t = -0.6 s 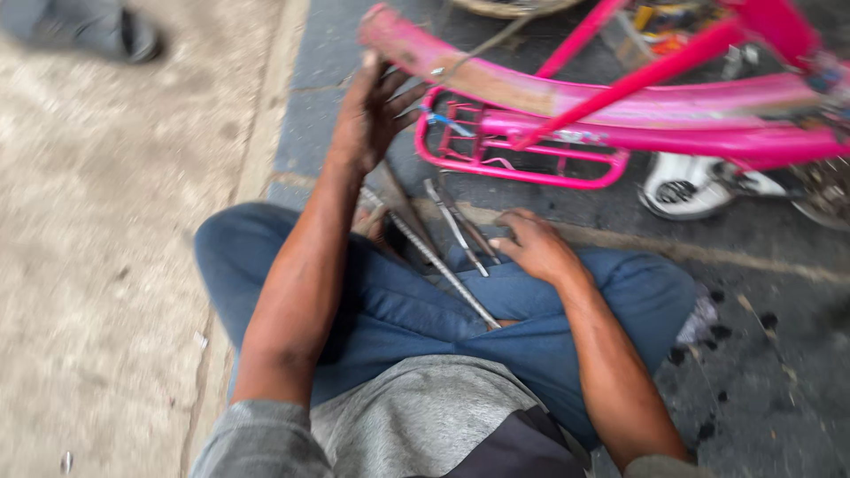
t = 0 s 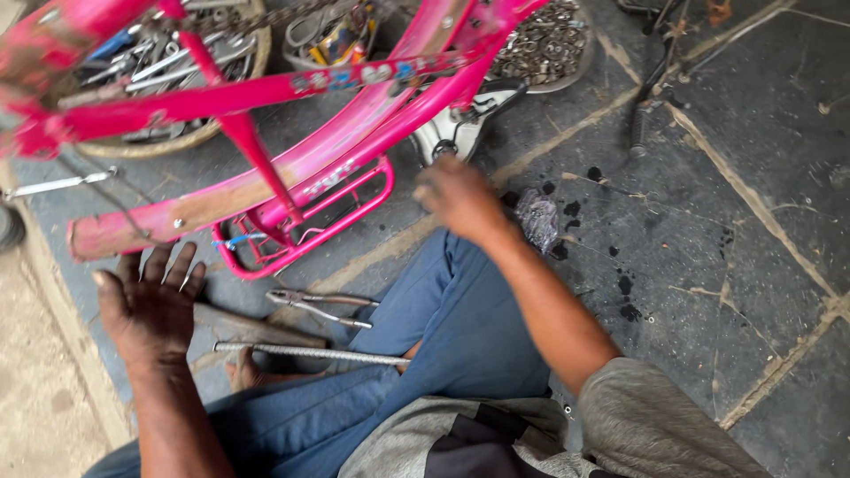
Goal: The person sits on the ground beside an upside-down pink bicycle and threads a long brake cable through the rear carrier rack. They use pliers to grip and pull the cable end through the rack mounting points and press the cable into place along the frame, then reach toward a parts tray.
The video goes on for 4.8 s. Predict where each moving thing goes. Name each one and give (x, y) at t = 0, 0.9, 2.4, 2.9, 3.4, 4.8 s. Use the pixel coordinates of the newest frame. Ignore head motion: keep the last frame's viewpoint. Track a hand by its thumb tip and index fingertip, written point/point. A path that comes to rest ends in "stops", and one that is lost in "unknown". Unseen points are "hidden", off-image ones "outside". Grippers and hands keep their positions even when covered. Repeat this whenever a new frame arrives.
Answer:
crumpled purple-white rag: (537, 219) (542, 211) (653, 311) hidden hidden (666, 282)
left hand: (95, 278)/(139, 234) (111, 282)/(146, 253) unknown
right hand: (423, 195)/(428, 181) (545, 203)/(554, 187) (648, 325)/(653, 327) (646, 334)/(650, 329) (568, 411)/(558, 393) (538, 347)/(533, 332)

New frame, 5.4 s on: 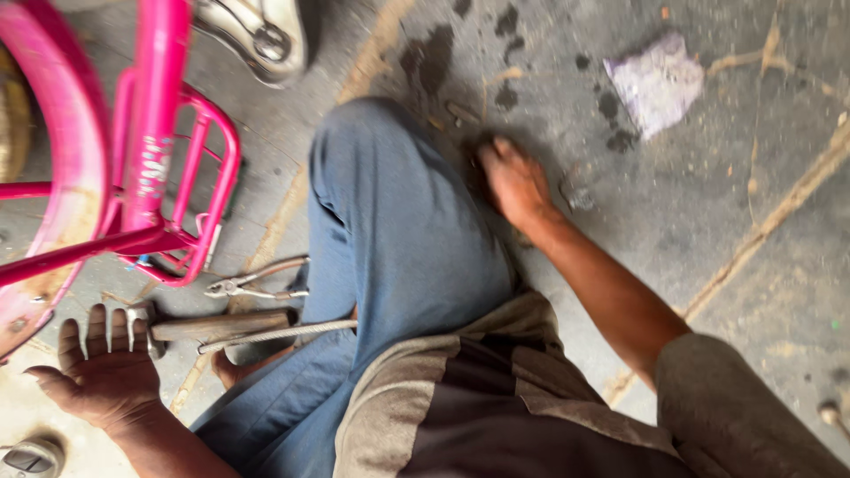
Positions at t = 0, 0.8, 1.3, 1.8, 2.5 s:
left hand: (33, 375)/(73, 329) (25, 374)/(66, 321) (12, 386)/(55, 325) (9, 390)/(53, 326) (7, 392)/(48, 324)
right hand: (498, 168)/(486, 153) (477, 159)/(465, 148) (487, 153)/(478, 144) (496, 148)/(488, 151) (489, 115)/(485, 109)

